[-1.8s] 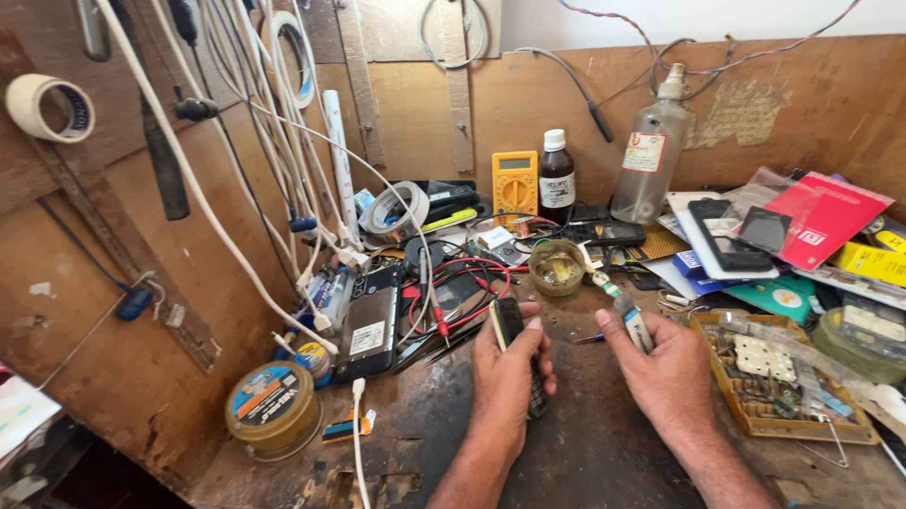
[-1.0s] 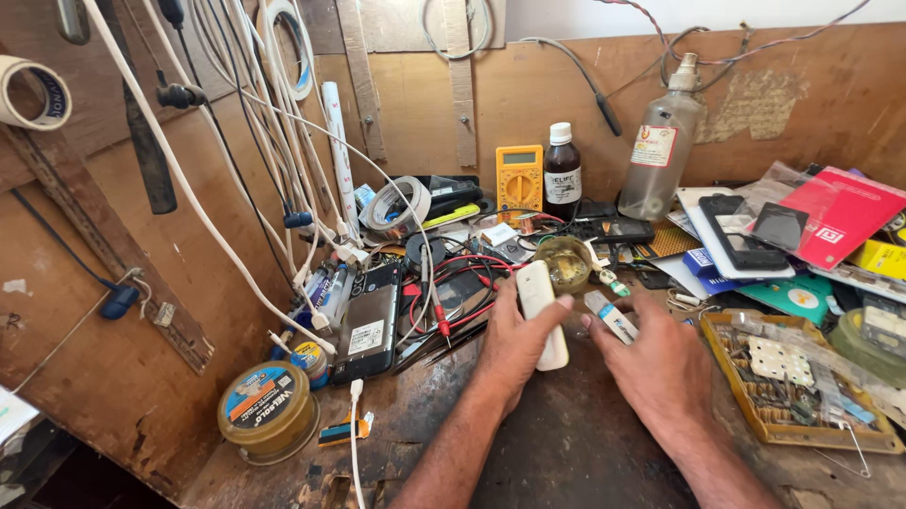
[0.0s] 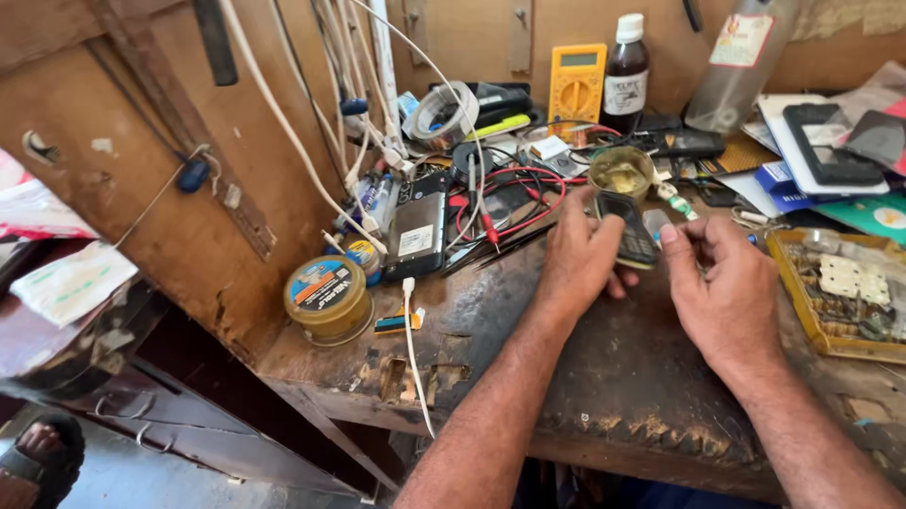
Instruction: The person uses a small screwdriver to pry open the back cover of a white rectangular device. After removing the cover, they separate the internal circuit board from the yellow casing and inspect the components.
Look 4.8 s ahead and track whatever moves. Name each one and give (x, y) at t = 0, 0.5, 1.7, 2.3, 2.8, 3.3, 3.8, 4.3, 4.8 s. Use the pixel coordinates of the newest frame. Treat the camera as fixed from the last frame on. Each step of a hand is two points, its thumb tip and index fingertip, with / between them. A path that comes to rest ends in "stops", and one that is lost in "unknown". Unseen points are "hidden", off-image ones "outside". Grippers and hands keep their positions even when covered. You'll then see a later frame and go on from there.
white keypad phone: (624, 229) (645, 244) (608, 224) (611, 227) stops
flat metal pry tool: (660, 229) (689, 232) (688, 274) (691, 280) (692, 288) (684, 264) (680, 261) (678, 273) (680, 260)
left hand: (617, 218)/(594, 187) (623, 216)/(642, 220) (628, 210)/(605, 183) (639, 216)/(581, 175) (641, 219)/(593, 176) (639, 216)/(585, 178) (638, 218)/(584, 180) (644, 214)/(579, 177) (643, 218)/(586, 176)
right hand: (668, 234)/(681, 237) (659, 245)/(664, 251) (663, 262)/(668, 238) (660, 268)/(664, 243) (661, 278)/(666, 252) (656, 261)/(650, 252) (648, 253)/(643, 243) (659, 265)/(666, 242) (654, 258)/(654, 239)

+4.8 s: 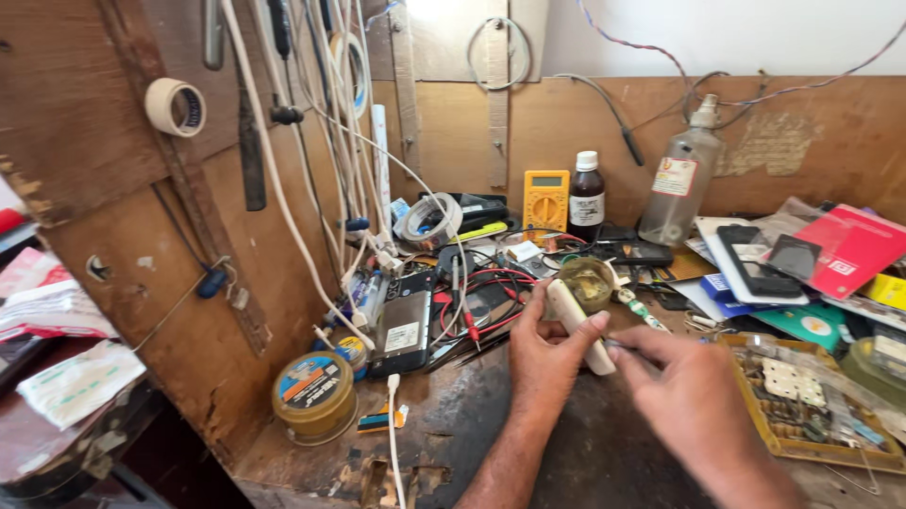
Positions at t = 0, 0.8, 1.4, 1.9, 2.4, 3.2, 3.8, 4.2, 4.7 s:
flat metal pry tool: (637, 356) (646, 365) (649, 371) (648, 376) (648, 378) (652, 372) (648, 376) (648, 392) (651, 388)
left hand: (603, 318)/(554, 278) (580, 306)/(554, 286) (581, 306)/(546, 295) (585, 308)/(555, 298) (588, 311)/(567, 303) (588, 308)/(575, 309) (589, 308)/(558, 302) (597, 315)/(582, 300) (607, 328)/(564, 280)
right hand: (615, 355)/(614, 337) (629, 360)/(627, 342) (626, 361)/(629, 339) (624, 368)/(627, 346) (625, 372)/(626, 352) (630, 359)/(631, 345) (623, 357)/(623, 342) (624, 359)/(625, 365) (621, 359)/(624, 366)

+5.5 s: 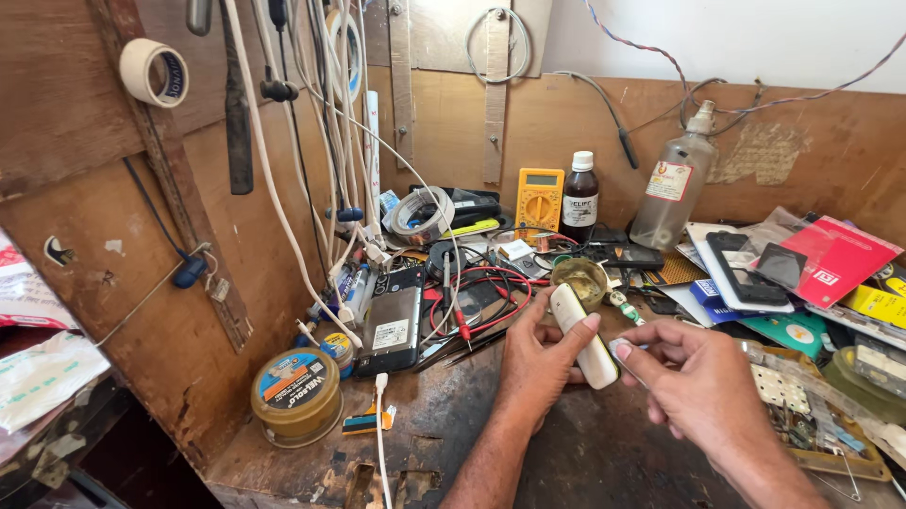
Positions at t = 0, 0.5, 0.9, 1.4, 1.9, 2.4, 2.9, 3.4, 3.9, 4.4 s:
white keypad phone: (583, 336) (582, 337) (583, 338) (581, 339) (591, 358) (572, 343) stops
flat metal pry tool: (636, 375) (630, 370) (625, 356) (616, 334) (629, 345) (633, 383) (609, 376) (609, 380) (607, 373) (593, 356)
left hand: (594, 319)/(559, 287) (593, 321)/(561, 287) (585, 316)/(565, 290) (584, 320)/(559, 292) (611, 367)/(577, 296) (562, 320)/(557, 287) (558, 313)/(558, 288) (556, 312)/(559, 290) stops
right hand: (616, 346)/(619, 349) (610, 351)/(615, 351) (596, 334)/(602, 341) (600, 331)/(600, 320) (611, 340)/(615, 340) (607, 342)/(602, 348) (586, 344)/(588, 353) (587, 345)/(588, 353) (574, 335)/(580, 346) (574, 339)/(581, 342)

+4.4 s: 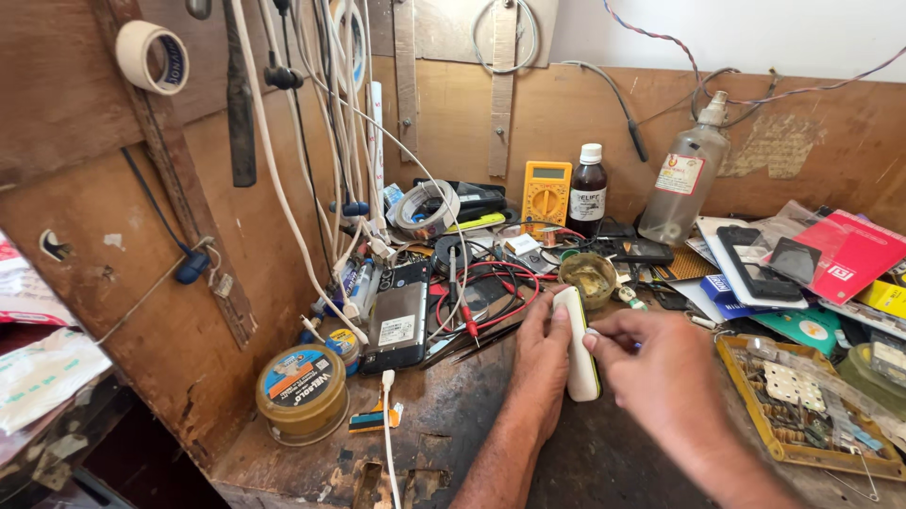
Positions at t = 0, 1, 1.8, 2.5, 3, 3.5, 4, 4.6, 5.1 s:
white keypad phone: (576, 344) (580, 348) (591, 345) (592, 347) (591, 345) (588, 347) (592, 346) (596, 344) (593, 334)
flat metal pry tool: (603, 353) (616, 395) (663, 365) (635, 346) (631, 332) (615, 310) (635, 337) (642, 322) (657, 343)
left hand: (562, 303)/(569, 286) (607, 323)/(575, 287) (614, 346)/(587, 292) (617, 350)/(594, 291) (613, 351)/(592, 292) (615, 350)/(583, 292) (614, 350)/(582, 289) (620, 352)/(587, 292) (614, 351)/(579, 275)
right hand: (584, 335)/(591, 339) (598, 393)/(599, 389) (638, 323)/(635, 324) (614, 313)/(616, 316) (614, 303)/(617, 306) (608, 303)/(613, 302) (612, 300)/(615, 305) (615, 295)/(627, 309) (631, 302)/(630, 308)

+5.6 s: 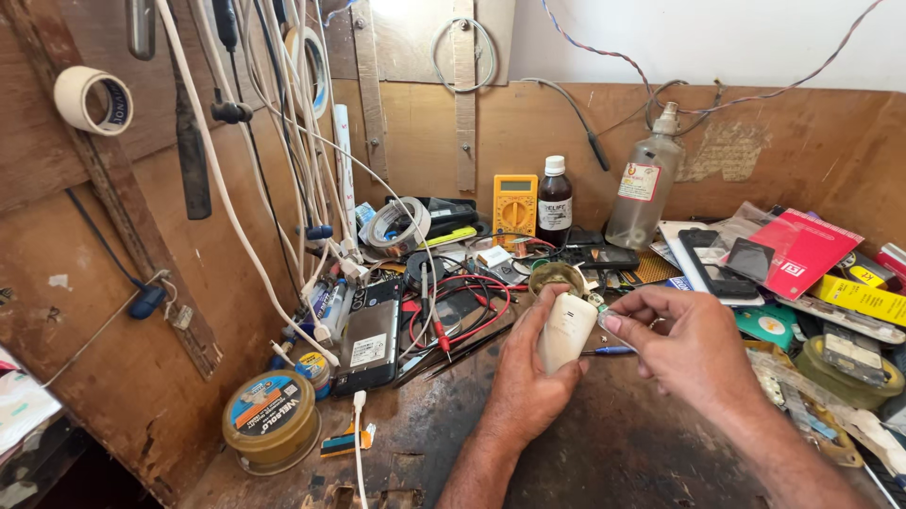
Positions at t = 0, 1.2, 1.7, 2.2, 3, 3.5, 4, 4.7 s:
white keypad phone: (565, 339) (565, 337) (565, 337) (536, 333) (536, 334) stops
flat metal pry tool: (617, 331) (607, 308) (607, 309) (632, 375) (609, 386) (605, 385) (597, 378) (591, 378)
left hand: (582, 366)/(566, 285) (593, 361)/(562, 288) (591, 359)/(566, 289) (560, 325)/(523, 291) (530, 307)/(532, 308) stops
right hand: (603, 318)/(607, 317) (603, 317)/(609, 306) (607, 316)/(610, 307) (615, 346)/(616, 342) (587, 370)/(589, 347) (582, 366)/(582, 348) (582, 369)/(581, 352) (578, 377)/(573, 362)

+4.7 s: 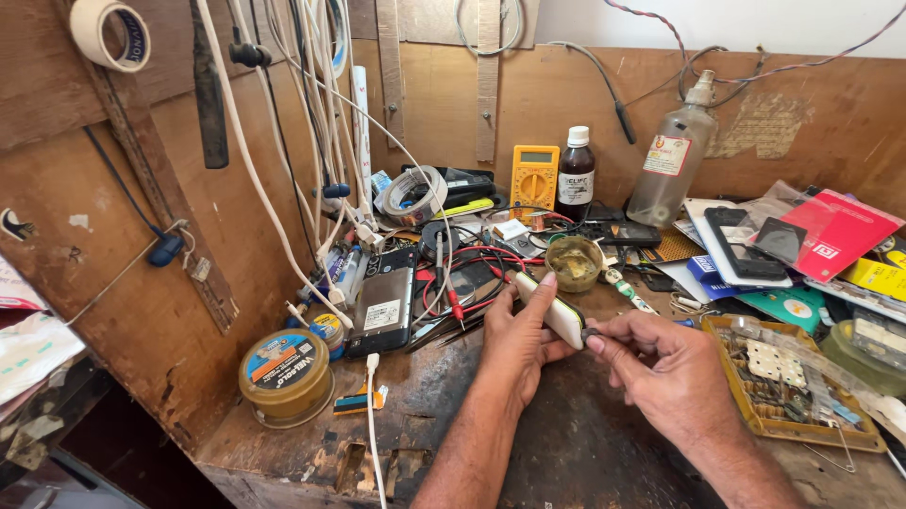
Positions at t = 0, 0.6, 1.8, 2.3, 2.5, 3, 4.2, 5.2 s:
white keypad phone: (549, 310) (544, 307) (546, 307) (581, 310) (586, 314) (587, 315) (601, 304) (579, 285)
flat metal pry tool: (607, 349) (600, 357) (608, 351) (651, 352) (654, 349) (646, 341) (656, 339) (631, 286)
left hand: (548, 278)/(544, 278) (539, 276)/(544, 281) (543, 278)/(518, 282) (587, 293)/(562, 274) (623, 335)/(592, 291) (597, 340)/(612, 284) (600, 331)/(614, 269) (601, 296)/(561, 233)
right hand: (595, 348)/(589, 333) (588, 341)/(584, 329) (596, 342)/(591, 330) (649, 321)/(636, 315) (651, 319)/(638, 314) (638, 324)/(629, 322) (634, 311)/(624, 323) (627, 285)/(626, 269)

